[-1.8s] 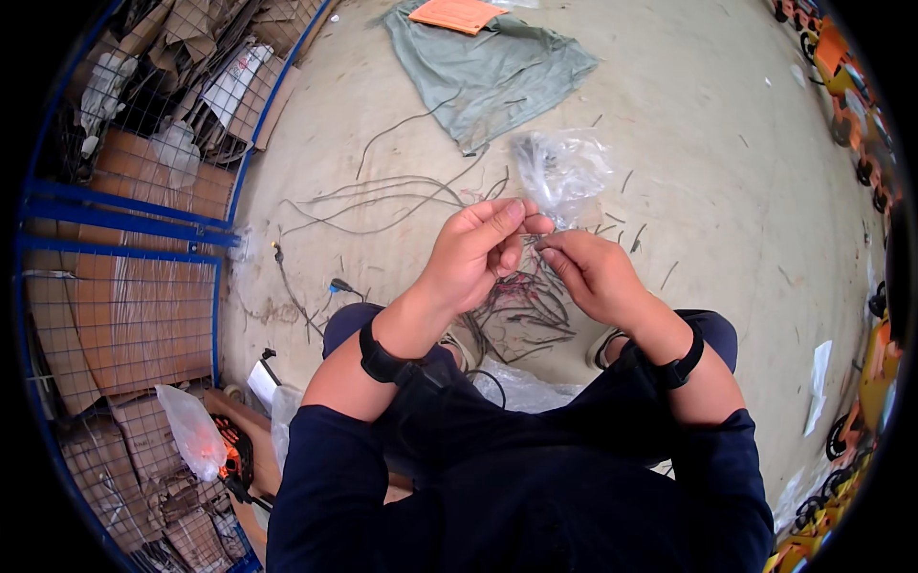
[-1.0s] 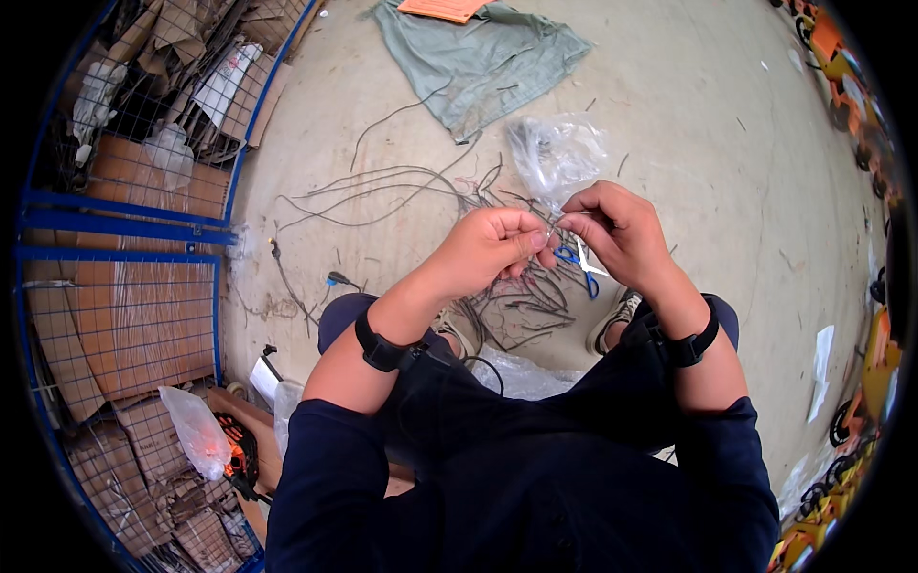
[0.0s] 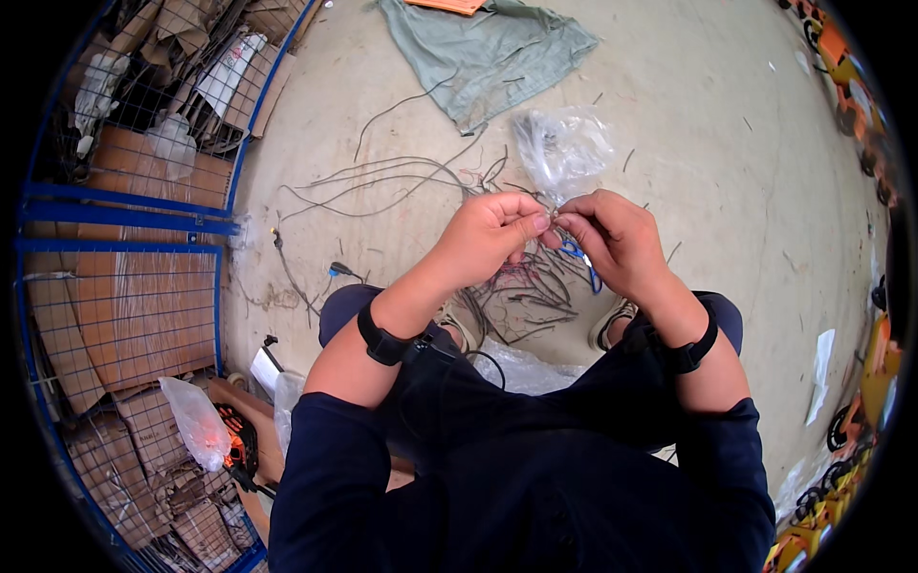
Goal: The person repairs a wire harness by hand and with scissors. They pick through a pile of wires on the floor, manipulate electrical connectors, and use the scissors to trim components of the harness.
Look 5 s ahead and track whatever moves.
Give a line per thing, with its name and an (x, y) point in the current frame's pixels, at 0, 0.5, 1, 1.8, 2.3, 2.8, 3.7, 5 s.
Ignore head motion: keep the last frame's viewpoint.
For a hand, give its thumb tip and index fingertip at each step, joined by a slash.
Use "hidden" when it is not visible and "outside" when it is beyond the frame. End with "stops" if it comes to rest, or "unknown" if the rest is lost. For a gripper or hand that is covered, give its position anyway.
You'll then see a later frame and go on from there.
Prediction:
thin silver wire strand bundle: (552, 218) (537, 206) (549, 218) (554, 226) (538, 209) (555, 216) (555, 220) (536, 198)
left hand: (545, 216)/(550, 223) (530, 201)/(545, 206) (544, 217)/(549, 222) (551, 231)/(563, 241) (526, 197)/(549, 201) (551, 220)/(561, 226) (547, 223)/(567, 224) (534, 203)/(542, 197)
right hand: (567, 221)/(567, 212) (559, 232)/(557, 224) (563, 236)/(559, 225) (565, 218)/(573, 214) (549, 233)/(548, 225) (572, 213)/(575, 206) (564, 225)/(564, 220) (552, 250)/(551, 244)

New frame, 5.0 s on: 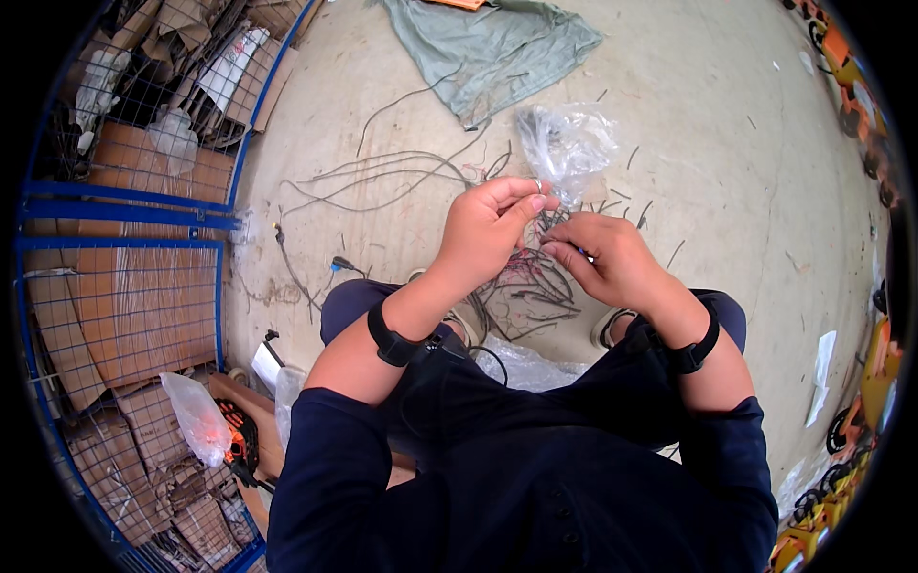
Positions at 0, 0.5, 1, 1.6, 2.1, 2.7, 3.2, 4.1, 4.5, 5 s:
thin silver wire strand bundle: (541, 193) (566, 226) (537, 191) (555, 209) (564, 221) (554, 209) (545, 207) (540, 197) (564, 202) (563, 211)
left hand: (539, 199)/(548, 192) (555, 234)/(574, 237) (536, 196)/(549, 192) (546, 216)/(567, 213) (553, 231)/(564, 225) (539, 218)/(560, 217) (539, 200)/(557, 198) (531, 194)/(548, 188) (545, 208)/(561, 205) (550, 217)/(569, 219)
right hand: (557, 246)/(556, 240) (578, 208)/(579, 205) (556, 251)/(553, 240) (568, 221)/(568, 215) (580, 219)/(577, 212) (568, 216)/(559, 223) (552, 233)/(544, 229) (545, 214)/(555, 193) (572, 204)/(563, 187) (589, 197)/(586, 154)

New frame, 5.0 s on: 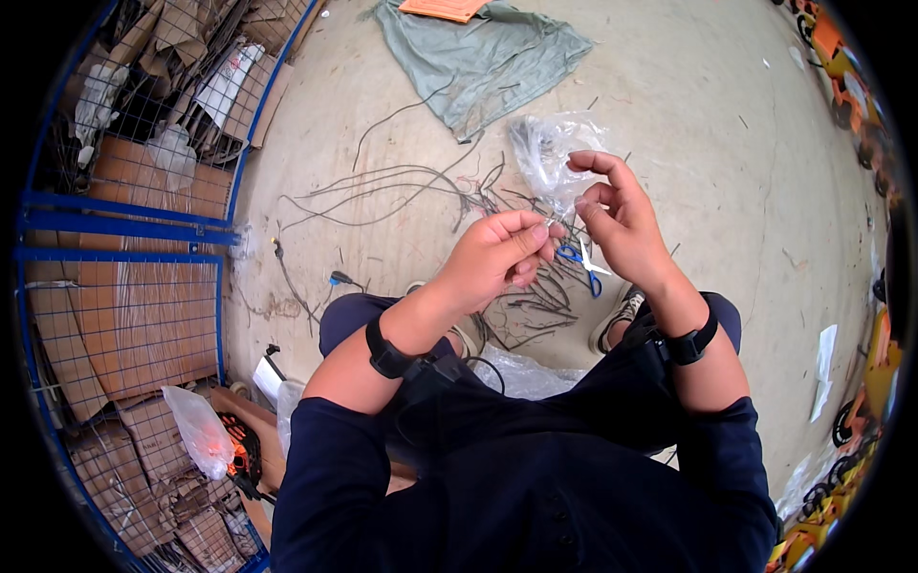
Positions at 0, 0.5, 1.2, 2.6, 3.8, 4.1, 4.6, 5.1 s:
thin silver wire strand bundle: (552, 221) (551, 225) (552, 233) (547, 238) (548, 224) (551, 234) (544, 213) (552, 211)
left hand: (539, 227)/(558, 228) (541, 229)/(556, 235) (537, 237)/(553, 243) (531, 233)/(542, 243) (530, 229)/(540, 211) (535, 243)/(540, 235) (529, 223)/(536, 218) (537, 222)/(541, 209)
right hand: (577, 206)/(574, 164) (575, 237)/(561, 215) (565, 230)/(556, 240) (560, 245)/(565, 241) (561, 230)/(563, 230) (565, 233)/(568, 231) (559, 214)/(555, 236) (565, 220)/(562, 217)

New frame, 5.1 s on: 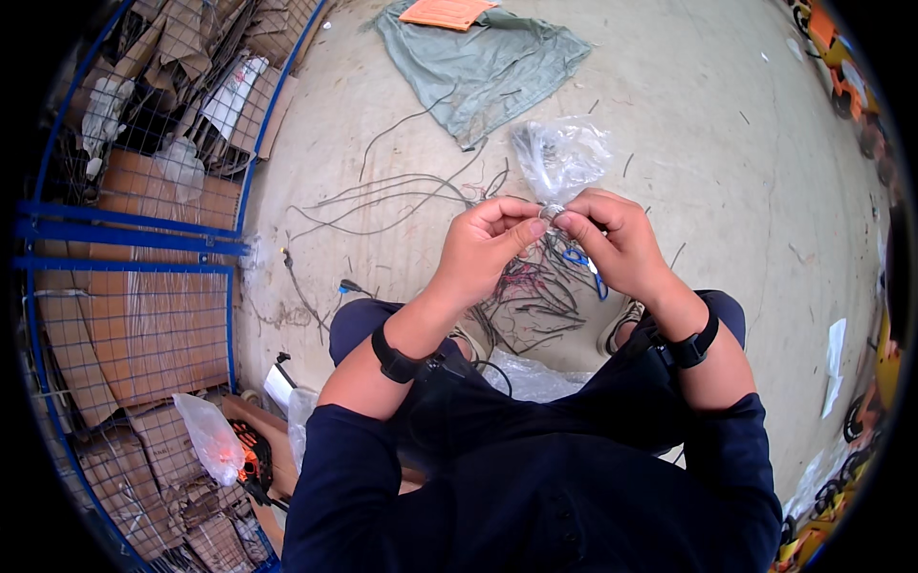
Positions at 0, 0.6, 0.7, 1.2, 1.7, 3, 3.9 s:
thin silver wire strand bundle: (551, 213) (550, 216) (551, 212) (555, 220) (557, 229) (554, 253) (565, 233)
left hand: (537, 225)/(541, 212) (540, 222)/(542, 216) (539, 216)/(542, 212) (545, 230)/(544, 229) (540, 231)/(548, 222) (549, 253)/(552, 265) (548, 234)/(551, 229)
right hand: (563, 222)/(561, 220) (563, 222)/(562, 224) (563, 218)/(564, 219) (567, 219)/(564, 220) (564, 234)/(564, 244) (565, 254)/(561, 243) (566, 213)/(576, 239)

